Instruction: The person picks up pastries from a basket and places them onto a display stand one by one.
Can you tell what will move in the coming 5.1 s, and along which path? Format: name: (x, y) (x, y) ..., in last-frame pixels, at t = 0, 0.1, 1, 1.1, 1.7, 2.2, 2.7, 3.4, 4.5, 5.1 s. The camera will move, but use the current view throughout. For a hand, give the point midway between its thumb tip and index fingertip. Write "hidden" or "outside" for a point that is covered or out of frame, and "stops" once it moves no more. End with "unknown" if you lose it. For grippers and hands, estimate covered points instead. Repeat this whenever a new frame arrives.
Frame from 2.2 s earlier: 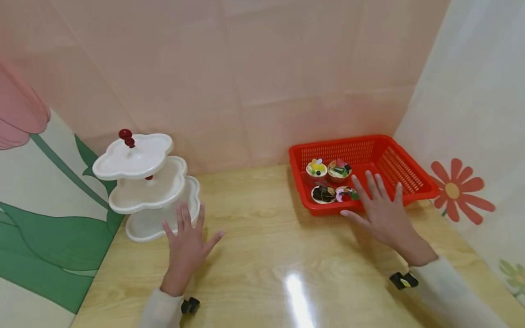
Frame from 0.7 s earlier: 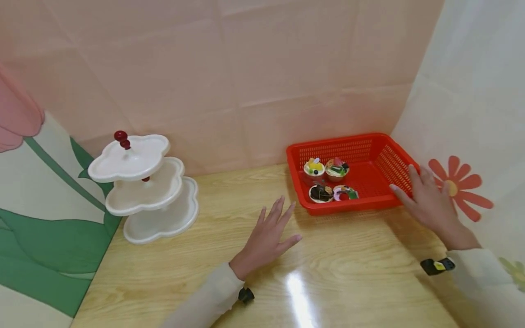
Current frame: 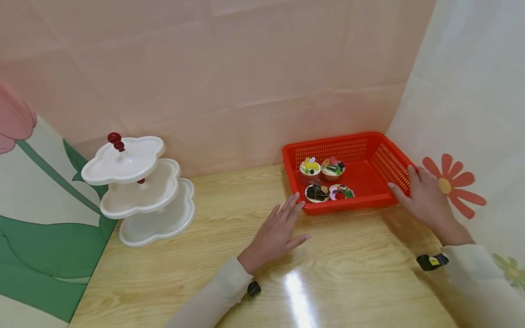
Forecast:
left hand: (316, 218) (316, 219) (316, 222) (316, 223) (317, 224) (316, 223) (316, 225) (315, 222) (306, 178) (314, 158)
right hand: (410, 177) (411, 178) (412, 179) (411, 180) (412, 179) (413, 181) (412, 181) (414, 182) (415, 160) (408, 164)

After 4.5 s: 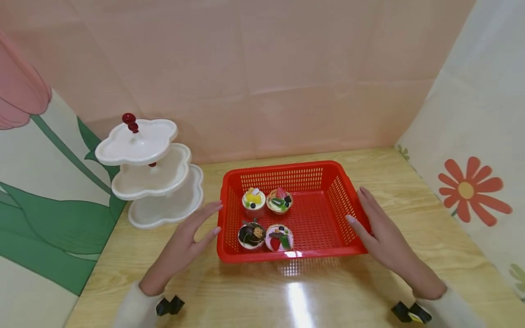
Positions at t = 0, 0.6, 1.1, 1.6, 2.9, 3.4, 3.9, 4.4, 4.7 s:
cake with yellow fruit topping: (254, 202) (254, 202) (254, 202) (254, 202) (254, 201) (256, 196) (255, 186) (247, 179) (240, 178)
left hand: (231, 219) (251, 191) (259, 194) (261, 199) (262, 202) (265, 196) (263, 186) (253, 178) (246, 176)

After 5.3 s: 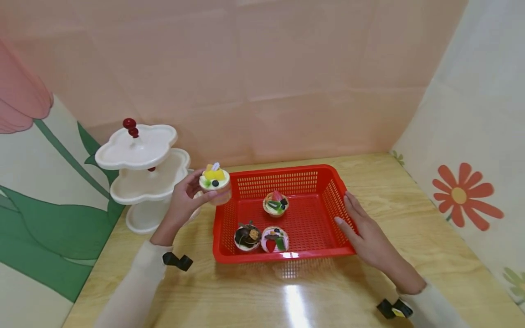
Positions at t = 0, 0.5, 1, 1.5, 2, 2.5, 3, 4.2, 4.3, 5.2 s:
cake with yellow fruit topping: (216, 183) (188, 187) (153, 178) (126, 166) (106, 152) (102, 142) (106, 137) (107, 143) stops
left hand: (221, 181) (192, 185) (156, 175) (129, 163) (110, 150) (105, 139) (110, 134) (110, 137) (110, 138) (104, 154)

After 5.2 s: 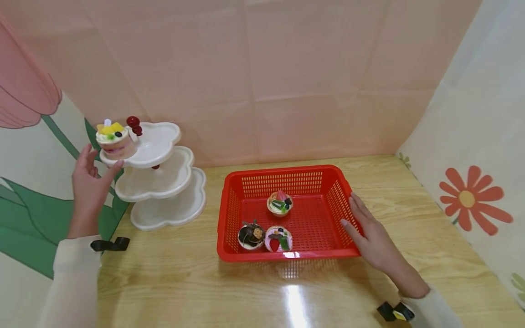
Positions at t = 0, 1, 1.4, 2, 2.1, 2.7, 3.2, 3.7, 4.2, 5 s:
left hand: (112, 151) (146, 188) (175, 191) (211, 200) (217, 201) (245, 217) (257, 228) (262, 234) (260, 238) (260, 239)

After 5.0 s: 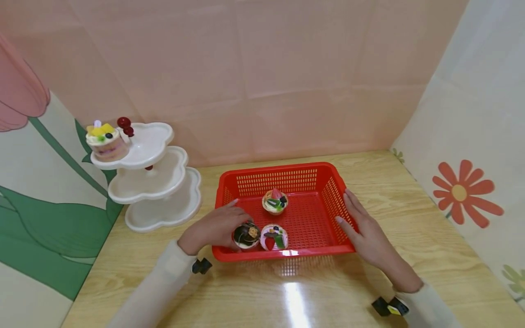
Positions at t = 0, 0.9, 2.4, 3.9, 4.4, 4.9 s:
cake with chocolate topping: (246, 235) (250, 232) (241, 208) (154, 154) (141, 144) (136, 139)
left hand: (256, 238) (259, 235) (249, 208) (162, 153) (149, 141) (144, 135)

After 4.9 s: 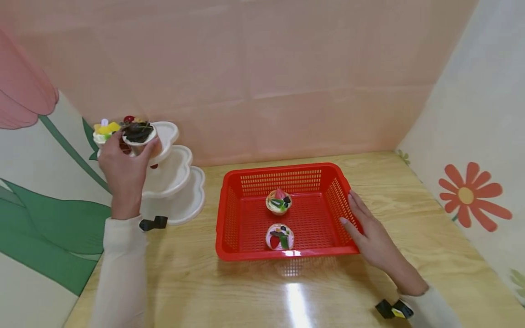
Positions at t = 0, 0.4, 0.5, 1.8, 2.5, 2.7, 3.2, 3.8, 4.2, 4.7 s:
left hand: (150, 134) (154, 134) (155, 134) (149, 148) (190, 174) (202, 178) (229, 192) (254, 202) (266, 215) (279, 230)

